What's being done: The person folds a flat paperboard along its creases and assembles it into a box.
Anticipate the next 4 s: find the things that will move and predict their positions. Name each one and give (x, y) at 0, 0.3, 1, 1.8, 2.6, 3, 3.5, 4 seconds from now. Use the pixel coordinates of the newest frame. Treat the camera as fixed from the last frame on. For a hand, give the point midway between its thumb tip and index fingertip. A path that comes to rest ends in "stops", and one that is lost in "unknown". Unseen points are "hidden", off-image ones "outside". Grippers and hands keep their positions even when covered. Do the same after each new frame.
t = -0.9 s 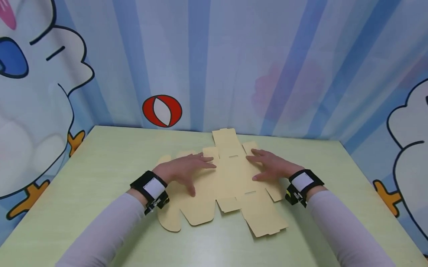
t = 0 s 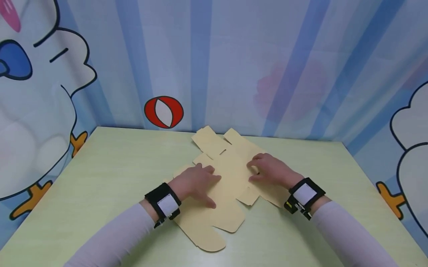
left hand: (217, 188) (221, 185) (216, 183) (217, 179) (201, 146) (203, 145) (201, 144) (197, 143)
right hand: (246, 170) (241, 173) (241, 171) (232, 180) stops

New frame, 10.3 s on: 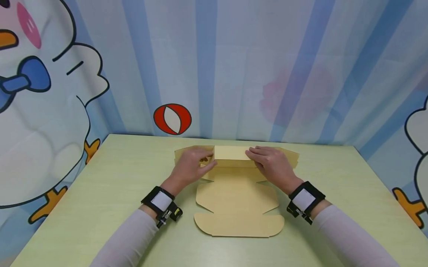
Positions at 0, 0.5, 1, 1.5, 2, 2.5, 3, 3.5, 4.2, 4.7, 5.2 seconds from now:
left hand: (215, 159) (217, 158) (219, 156) (221, 156) (221, 156) (219, 155) (206, 157) (202, 165) (207, 164) (213, 164) (221, 169)

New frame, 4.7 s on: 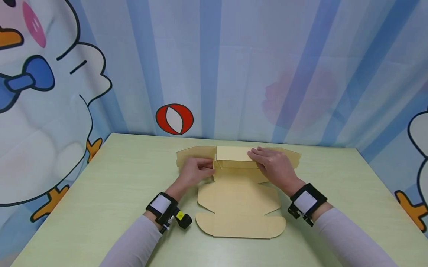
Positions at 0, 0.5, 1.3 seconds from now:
left hand: (215, 164) (222, 169) (221, 173)

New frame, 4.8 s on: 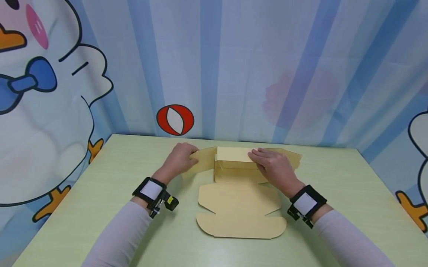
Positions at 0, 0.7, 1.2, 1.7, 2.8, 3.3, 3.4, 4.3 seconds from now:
left hand: (200, 157) (204, 164) (207, 165) (209, 167) (216, 168) (219, 169) (220, 169) (222, 163)

